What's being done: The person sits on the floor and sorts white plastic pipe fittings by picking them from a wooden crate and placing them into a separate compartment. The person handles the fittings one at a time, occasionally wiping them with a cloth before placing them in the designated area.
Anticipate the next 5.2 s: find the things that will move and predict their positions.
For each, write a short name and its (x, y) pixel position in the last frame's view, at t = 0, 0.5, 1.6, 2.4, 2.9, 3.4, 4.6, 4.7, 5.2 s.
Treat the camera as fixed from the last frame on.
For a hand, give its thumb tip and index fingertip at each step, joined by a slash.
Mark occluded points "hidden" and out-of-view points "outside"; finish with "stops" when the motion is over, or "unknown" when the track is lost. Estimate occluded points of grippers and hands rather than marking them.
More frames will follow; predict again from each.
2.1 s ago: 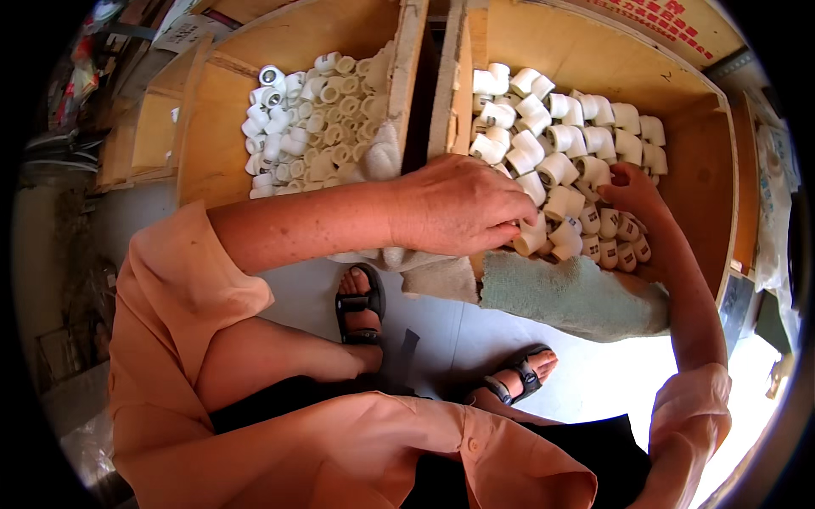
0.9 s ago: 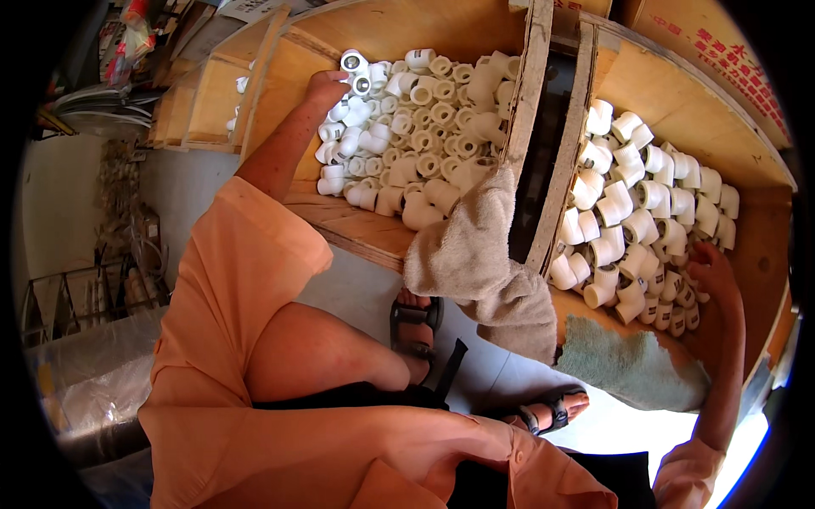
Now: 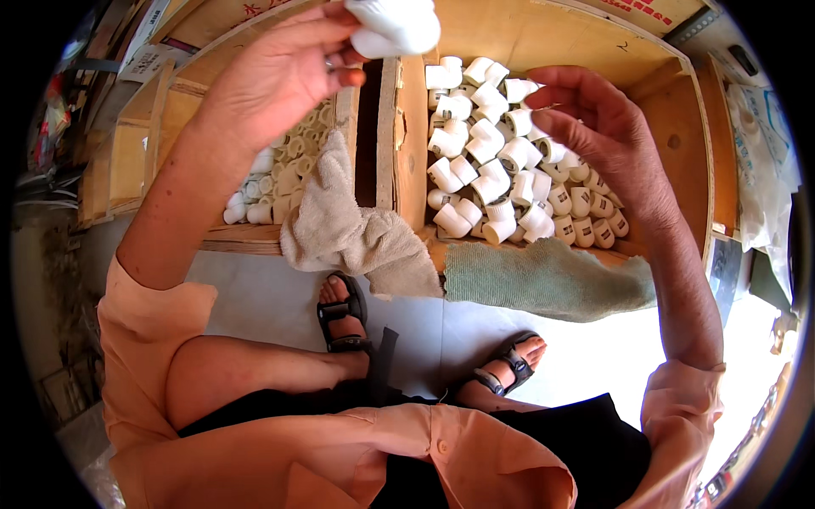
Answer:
white plastic elbow fitting: (395, 25) (529, 97) (596, 153) stops
white plastic elbow fitting: (232, 97) (232, 97) (232, 97) (232, 97) (232, 97) (233, 99) (388, 28) (457, 65) (543, 130)
left hand: (338, 27)/(368, 8) (486, 109)/(508, 104) (456, 248)/(464, 236) (459, 145)/(474, 131) (233, 88)/(237, 82) (250, 109)/(240, 90) (351, 17)/outside (428, 52)/(431, 18) (484, 194)/(514, 117)
right hand: (540, 117)/(535, 77) (546, 125)/(529, 100) (603, 159)/(609, 164) (610, 159)/(607, 161) (615, 160)/(614, 155) (617, 160)/(615, 155) (575, 110)/(564, 102) (526, 137)/(509, 129) (554, 135)/(545, 132)

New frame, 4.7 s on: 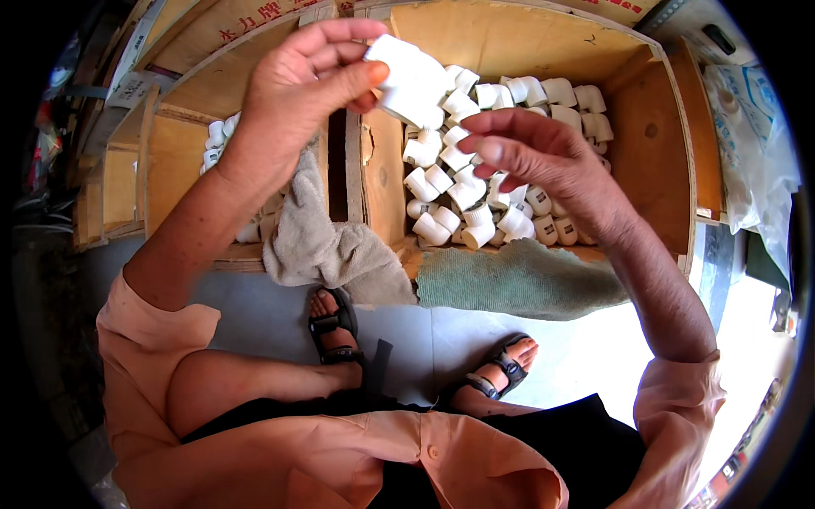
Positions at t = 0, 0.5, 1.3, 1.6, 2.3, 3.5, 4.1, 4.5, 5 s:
white plastic elbow fitting: (407, 79) (506, 133) (596, 153) stops
white plastic elbow fitting: hidden hidden hidden hidden hidden (261, 111) (247, 94) (297, 30) (508, 110)
left hand: (382, 69)/(385, 34) (449, 201)/(472, 122) (432, 241)/(475, 198) (433, 243)/(476, 202) (280, 53)/(291, 39) (249, 117)/(260, 99) (244, 104)/(237, 103) (267, 51)/(280, 48) (478, 165)/(481, 139)
right hand: (482, 141)/(472, 134) (517, 136)/(512, 133) (599, 156)/(599, 162) (601, 161)/(603, 167) (609, 161)/(609, 158) (622, 165)/(619, 148) (628, 158)/(628, 140) (598, 120)/(594, 104) (515, 131)/(499, 125)

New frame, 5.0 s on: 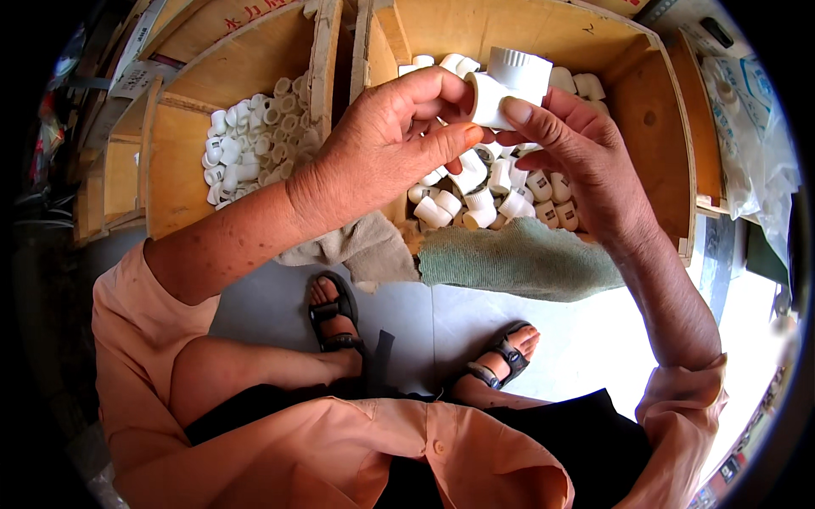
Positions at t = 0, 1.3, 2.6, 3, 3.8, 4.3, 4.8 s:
white plastic elbow fitting: (508, 87) (546, 170) stops
white plastic elbow fitting: hidden hidden (235, 149) (215, 141) (414, 91) (517, 77) (581, 173)
left hand: (480, 138)/(482, 114) (433, 237)/(460, 212) (218, 155)/(221, 136) (218, 137)/(210, 136) (391, 122)/(387, 96) (430, 160)/(476, 117) (410, 210)/(454, 178)
right hand: (515, 103)/(499, 103) (566, 179)/(571, 182) (591, 185)/(586, 185) (586, 182)/(585, 188) (478, 129)/(461, 135) (532, 92)/(522, 77) (595, 180)/(592, 168)

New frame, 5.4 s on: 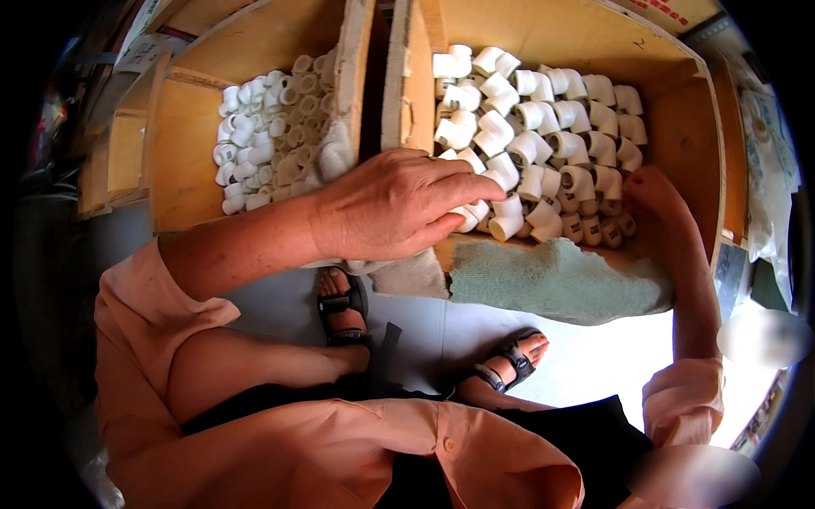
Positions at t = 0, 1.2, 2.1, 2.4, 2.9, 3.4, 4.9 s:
white plastic elbow fitting: hidden (228, 154) (232, 83) (298, 12) (534, 205) (651, 206) (635, 197)
left hand: (454, 214)/(503, 191) (223, 158)/(224, 150) (211, 83)/(221, 85) (257, 12)/(286, 2) (488, 190)/(524, 176) (456, 240)/(489, 222) (460, 243)/(488, 228)
right hand: (629, 191)/(630, 202) (634, 190)/(632, 192) (633, 183)/(633, 195) (641, 145)/(635, 151) (544, 167)/(517, 169) (649, 206)/(653, 188) (639, 192)/(640, 176)

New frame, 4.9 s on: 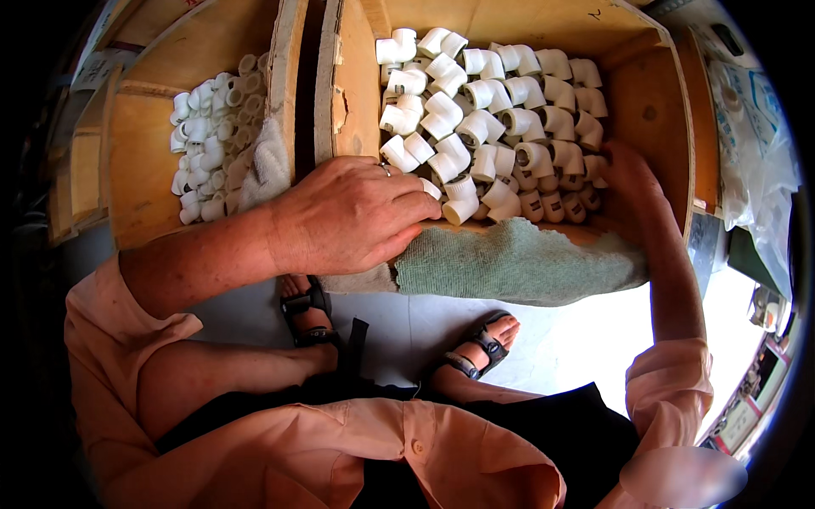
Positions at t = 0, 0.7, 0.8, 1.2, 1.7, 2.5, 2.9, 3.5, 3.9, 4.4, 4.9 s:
white plastic elbow fitting: hidden (190, 133) (190, 133) (194, 133) (206, 124) (300, 16) (490, 137) (534, 190) stops
left hand: (406, 232)/(433, 213) (172, 46)/(181, 37) (164, 83)/(170, 77) (203, 144)/(200, 131) (218, 133)/(205, 122) (258, 29)/outside (455, 102)/(478, 126) (421, 302)/(464, 241) stops
right hand: (601, 164)/(602, 148) (610, 148)/(607, 136) (606, 144)/(603, 133) (611, 146)/(607, 135) (612, 151)/(609, 140) (590, 114)/(589, 98) (501, 179)/(502, 108) (543, 200)/(552, 201) (540, 203)/(543, 206) (538, 206)/(545, 210) (527, 193)/(541, 208)

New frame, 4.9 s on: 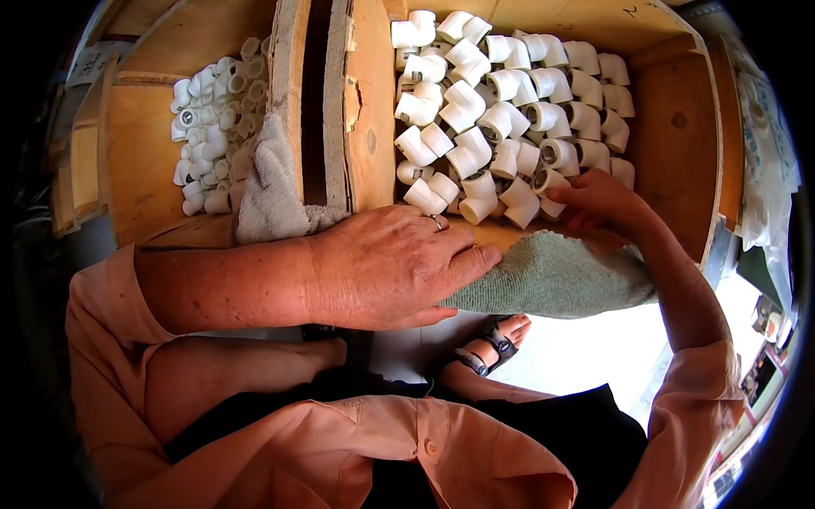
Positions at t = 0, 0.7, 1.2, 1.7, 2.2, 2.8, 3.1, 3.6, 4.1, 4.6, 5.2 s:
white plastic elbow fitting: (187, 118) (187, 118) (187, 118) (187, 118) (187, 118) (187, 118) (183, 121) (171, 130) (173, 35) (545, 146) (597, 207)
left hand: (435, 312)/(487, 251) (434, 312)/(487, 250) (435, 308)/(487, 247) (438, 307)/(483, 244) (252, 2)/outside (190, 125)/(194, 107) (186, 138)/(197, 115) (178, 134)/(178, 131) (167, 56)/(161, 43) (470, 158)/(502, 119) (416, 219)/(475, 184)
right hand: (549, 192)/(561, 208) (558, 199)/(564, 207) (560, 198)/(576, 192) (565, 194)/(579, 190) (582, 176)/(589, 179) (595, 159)/(595, 163) (596, 156)/(596, 160) (594, 154)/(595, 160) (586, 124)/(585, 127) (550, 177)/(518, 92) (611, 222)/(610, 196)

